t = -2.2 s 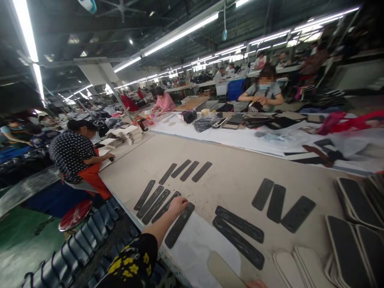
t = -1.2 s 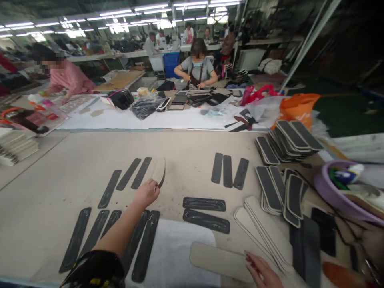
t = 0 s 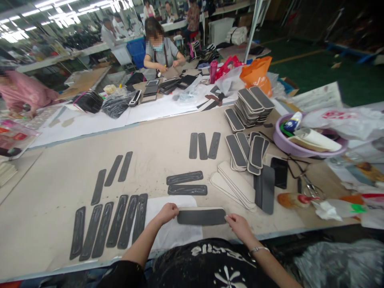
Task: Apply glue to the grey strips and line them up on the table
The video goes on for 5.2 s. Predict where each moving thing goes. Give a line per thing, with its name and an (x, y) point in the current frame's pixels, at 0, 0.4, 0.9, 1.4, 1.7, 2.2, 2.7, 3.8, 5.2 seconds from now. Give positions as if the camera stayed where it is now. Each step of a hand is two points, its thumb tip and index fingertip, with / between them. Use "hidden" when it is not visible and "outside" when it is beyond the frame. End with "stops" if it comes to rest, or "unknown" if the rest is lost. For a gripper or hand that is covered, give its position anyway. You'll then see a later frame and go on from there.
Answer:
left hand: (176, 212)/(177, 216) (176, 211)/(177, 215) (178, 211)/(178, 213) (178, 211)/(178, 213) (178, 212)/(178, 213) (178, 212)/(178, 212) (177, 217)/(175, 214) (177, 216)/(175, 213) (193, 226)/(195, 209)
right hand: (226, 216)/(228, 224) (224, 216)/(226, 223) (224, 215)/(226, 223) (225, 217)/(226, 222) (225, 216)/(226, 223) (225, 216)/(226, 223) (224, 217)/(226, 222) (190, 230)/(185, 211) (218, 218)/(215, 213)

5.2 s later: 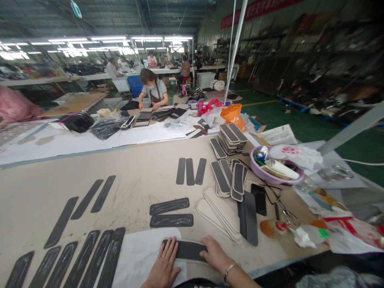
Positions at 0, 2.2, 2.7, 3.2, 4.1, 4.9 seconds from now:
dark grey strip: (190, 250) hidden hidden (243, 177) stops
dark grey strip: (103, 194) (103, 194) (103, 191) (105, 192) (178, 267) (190, 253)
beige rounded backing piece: (190, 250) hidden hidden (243, 177) stops
beige rounded backing piece: (222, 211) hidden hidden (183, 251) (188, 247) (188, 247)
left hand: (176, 268)/(179, 244) (89, 221)/(89, 222) (97, 211)/(96, 213) (87, 209)/(87, 210) (148, 274)/(149, 282) (163, 248)/(163, 255)

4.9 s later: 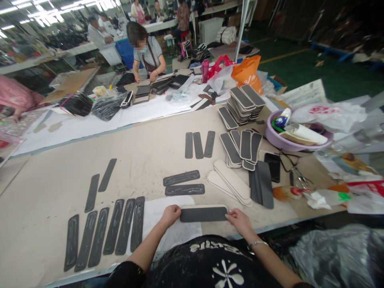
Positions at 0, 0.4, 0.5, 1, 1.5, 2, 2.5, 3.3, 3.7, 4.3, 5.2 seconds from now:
left hand: (179, 211)/(179, 216) (179, 207)/(181, 213) (179, 208)/(181, 213) (181, 210)/(181, 212) (181, 210)/(181, 212) (181, 210)/(181, 209) (184, 223)/(188, 214) (182, 227)/(187, 214) (182, 229)/(187, 214) (215, 231)/(213, 211) (188, 230)/(190, 211)
right hand: (227, 215)/(230, 217) (227, 214)/(229, 216) (226, 213)/(229, 216) (227, 213)/(228, 214) (228, 213)/(229, 213) (228, 212)/(229, 213) (227, 212)/(229, 213) (202, 227)/(196, 216) (213, 225)/(209, 208) (220, 224)/(219, 208) (223, 216)/(218, 202)

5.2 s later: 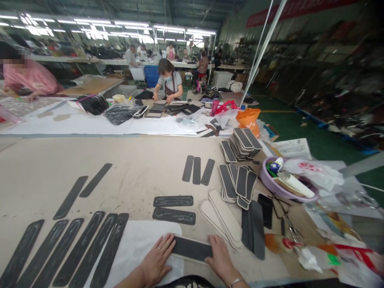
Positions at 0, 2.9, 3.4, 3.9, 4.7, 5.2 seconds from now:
dark grey strip: (192, 249) hidden (243, 179) stops
dark grey strip: (96, 180) (93, 176) (141, 244) (183, 279) (194, 265) (199, 254)
beige rounded backing piece: (192, 249) hidden (243, 179) stops
left hand: (168, 270)/(176, 244) (86, 193)/(87, 195) (112, 249)/(115, 251) (147, 277)/(148, 283) (163, 254)/(164, 258) (171, 244)/(172, 249)

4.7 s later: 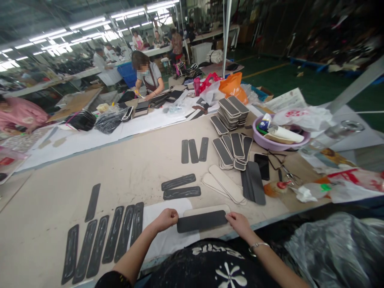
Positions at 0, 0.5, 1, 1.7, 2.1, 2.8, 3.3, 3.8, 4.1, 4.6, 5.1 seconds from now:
dark grey strip: (202, 221) (207, 214) stops
left hand: (175, 220)/(177, 223) (183, 213)/(185, 217) (185, 214)/(185, 216) (184, 215)/(185, 216) (181, 216)/(181, 212) (184, 218)/(183, 219) (185, 217)/(183, 219) (185, 218)/(183, 220) (184, 217)/(183, 220) (185, 217)/(183, 220) (185, 220)/(187, 220)
right hand: (226, 215)/(227, 221) (229, 210)/(230, 217) (229, 210)/(230, 215) (228, 211)/(230, 215) (228, 210)/(230, 215) (228, 210)/(230, 216) (228, 210)/(230, 216) (229, 210)/(231, 214) (212, 214)/(209, 204) (208, 226)/(204, 209) (221, 222)/(219, 206)

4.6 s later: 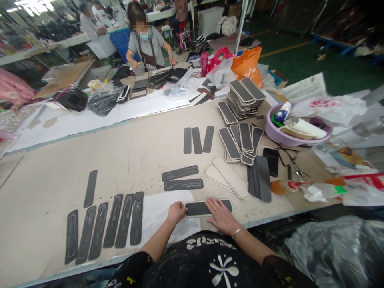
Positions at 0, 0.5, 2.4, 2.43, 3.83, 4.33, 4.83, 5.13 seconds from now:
dark grey strip: (91, 188) (91, 188) (91, 188) (91, 188) (91, 188) (89, 189) (98, 180) (146, 208)
beige rounded backing piece: (230, 177) (230, 177) (230, 177) (231, 178) hidden hidden (195, 206) (196, 207)
left hand: (185, 209)/(184, 212) (187, 213)/(188, 213) (176, 222)/(180, 215) (176, 222)/(180, 215) (82, 213)/(80, 217) (90, 205)/(89, 207) (87, 196)/(90, 196) (120, 215)/(122, 218)
right hand: (209, 220)/(206, 203) (223, 217)/(222, 201) (240, 170)/(245, 163) (238, 172)/(244, 164) unknown

